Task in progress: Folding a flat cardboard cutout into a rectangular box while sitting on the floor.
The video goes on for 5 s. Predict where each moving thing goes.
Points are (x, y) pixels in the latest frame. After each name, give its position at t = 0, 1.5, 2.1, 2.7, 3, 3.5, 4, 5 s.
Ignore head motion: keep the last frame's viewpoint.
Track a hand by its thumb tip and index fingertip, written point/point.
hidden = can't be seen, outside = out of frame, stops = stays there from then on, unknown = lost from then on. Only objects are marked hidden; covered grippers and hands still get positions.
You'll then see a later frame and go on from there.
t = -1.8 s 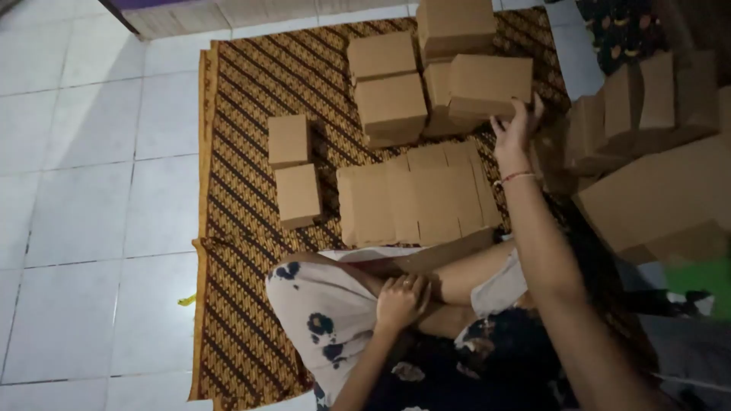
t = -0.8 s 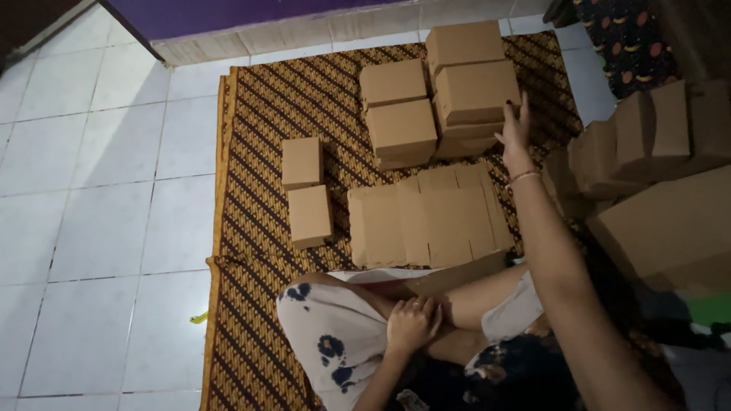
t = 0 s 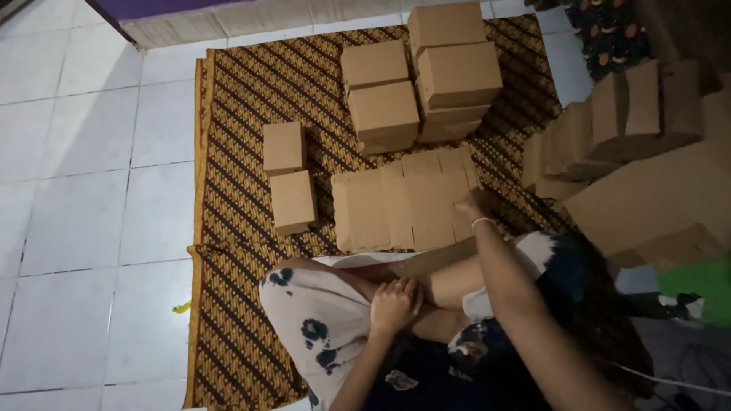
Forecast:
die-cut cardboard box cutout: (416, 202) (416, 202) (402, 197) (412, 204) (397, 194) (417, 190) (384, 238) (401, 242)
left hand: (419, 299)/(413, 280) (415, 293)/(413, 282) (415, 266)/(399, 240) (411, 279)/(401, 260) (408, 277)/(393, 260) (414, 275)/(391, 244) (380, 272)/(374, 244) (397, 258)/(404, 279)
right hand: (455, 205)/(471, 203) (447, 161)/(446, 174) (466, 210)/(455, 187) (445, 211)/(437, 186) (456, 211)/(453, 180) (470, 231)/(471, 204) (418, 294)/(398, 266) (461, 240)/(452, 241)

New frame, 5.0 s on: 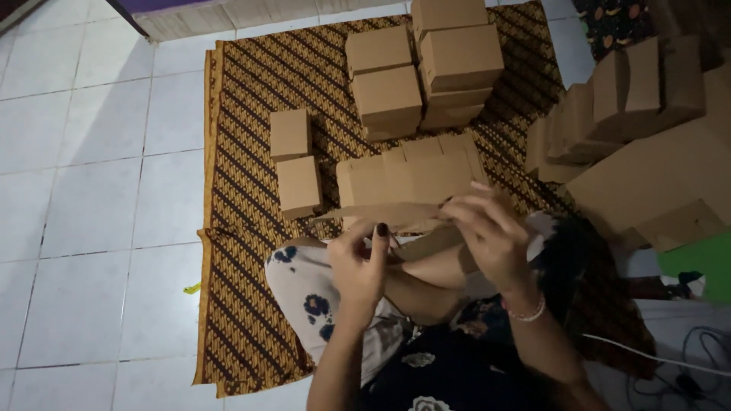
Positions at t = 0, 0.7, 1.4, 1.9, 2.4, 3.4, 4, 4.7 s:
die-cut cardboard box cutout: (394, 213) (402, 183) (391, 185) (389, 183) (389, 182) (449, 192) (405, 184) (394, 203)
left hand: (386, 223)/(394, 246) (417, 230)/(417, 212) (427, 226)/(426, 202) (424, 220)/(421, 197) (436, 219)/(427, 188) (407, 234)/(397, 217) (443, 243)/(433, 255) (438, 213)/(438, 214)
right hand: (450, 208)/(441, 207) (470, 196)/(474, 200) (448, 204)/(452, 206) (445, 210)/(447, 205) (439, 203)/(440, 207) (518, 195)/(525, 174) (433, 235)/(439, 214) (454, 187)/(449, 189)

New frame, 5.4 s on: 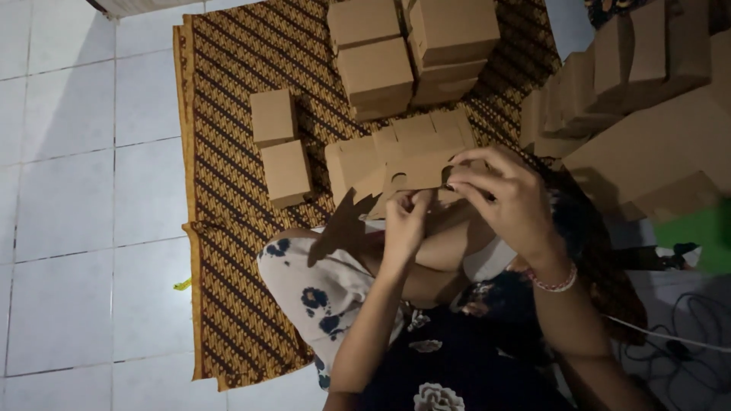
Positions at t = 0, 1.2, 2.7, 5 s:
die-cut cardboard box cutout: (388, 199) (392, 210) (412, 215) (408, 202)
left hand: (428, 191)/(435, 205) (437, 192)/(448, 203) (445, 193)/(461, 192) (420, 213)/(423, 193)
right hand: (454, 177)/(453, 180) (469, 181)/(461, 179) (462, 185)/(460, 177) (448, 178)/(448, 179)

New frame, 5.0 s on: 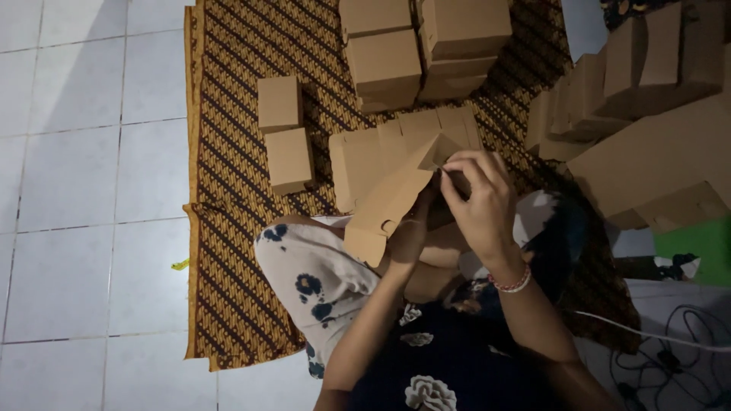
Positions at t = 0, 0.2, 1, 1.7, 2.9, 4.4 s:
die-cut cardboard box cutout: (405, 194) (407, 192) (399, 189) (386, 187) (403, 190) (395, 181)
left hand: (418, 207)/(423, 188) (418, 220)/(428, 195) (429, 183)/(426, 184) (416, 197)/(416, 191) (395, 193)/(401, 201) (417, 188)/(413, 168)
right hand: (446, 171)/(446, 172) (448, 170)/(449, 171) (437, 186)/(435, 180) (392, 217)/(389, 209) (425, 174)/(431, 177) (429, 173)/(433, 173)

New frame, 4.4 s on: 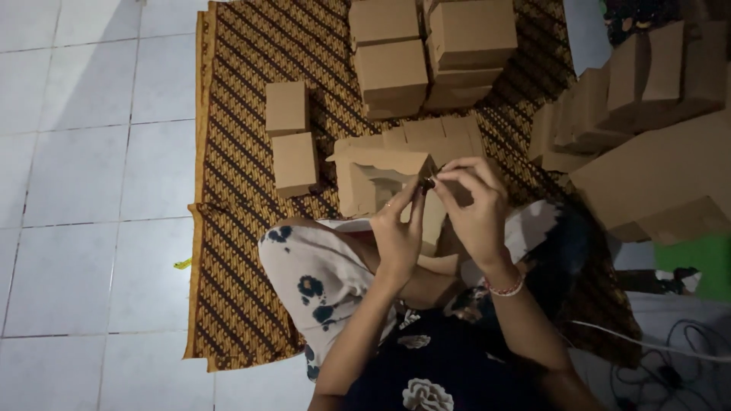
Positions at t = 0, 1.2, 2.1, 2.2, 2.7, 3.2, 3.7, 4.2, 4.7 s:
die-cut cardboard box cutout: (400, 185) (394, 175) (406, 194) (409, 196) (419, 181) (391, 169) (386, 175) (385, 188) (390, 186)
left hand: (421, 193)/(418, 173) (423, 200)/(413, 170) (361, 194)/(380, 177) (337, 191)/(364, 184) (370, 194)/(378, 195) (419, 214)/(416, 218) (429, 217)/(420, 208) (434, 205)/(435, 203) (432, 194)/(440, 189)
right hand: (433, 178)/(437, 179) (427, 176)/(431, 174) (458, 173)/(461, 176) (463, 175)/(465, 174) (477, 174)/(484, 166) (458, 187)/(449, 164) (415, 196)/(418, 195) (426, 177)/(435, 177) (432, 180)/(437, 179)

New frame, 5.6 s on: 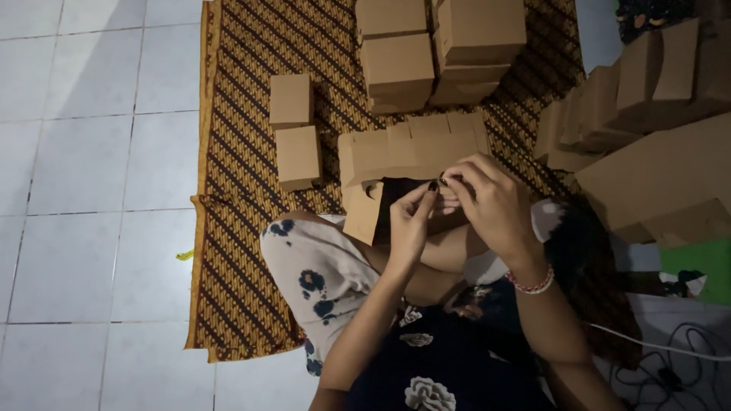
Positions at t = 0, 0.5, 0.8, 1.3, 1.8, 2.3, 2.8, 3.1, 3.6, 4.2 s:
die-cut cardboard box cutout: (400, 186) (400, 183) (401, 187) (405, 181) (404, 180) (429, 190) (436, 193) (422, 182) (427, 193) (427, 191)
left hand: (438, 187)/(445, 180) (434, 187)/(443, 183) (438, 184)/(451, 187) (428, 185)/(443, 187) (424, 182)/(439, 191) (430, 188)/(444, 177) (386, 176)/(406, 180) (400, 190)/(403, 176) (405, 194)/(418, 202) (396, 182)/(416, 182)
right hand: (449, 178)/(450, 178) (448, 178)/(450, 178) (448, 180)/(451, 179) (448, 182)/(448, 181) (449, 189)/(449, 185) (479, 168)/(481, 173) (502, 184)/(502, 188) (480, 197)/(486, 183) (468, 172)/(455, 151) (456, 181)/(437, 180)

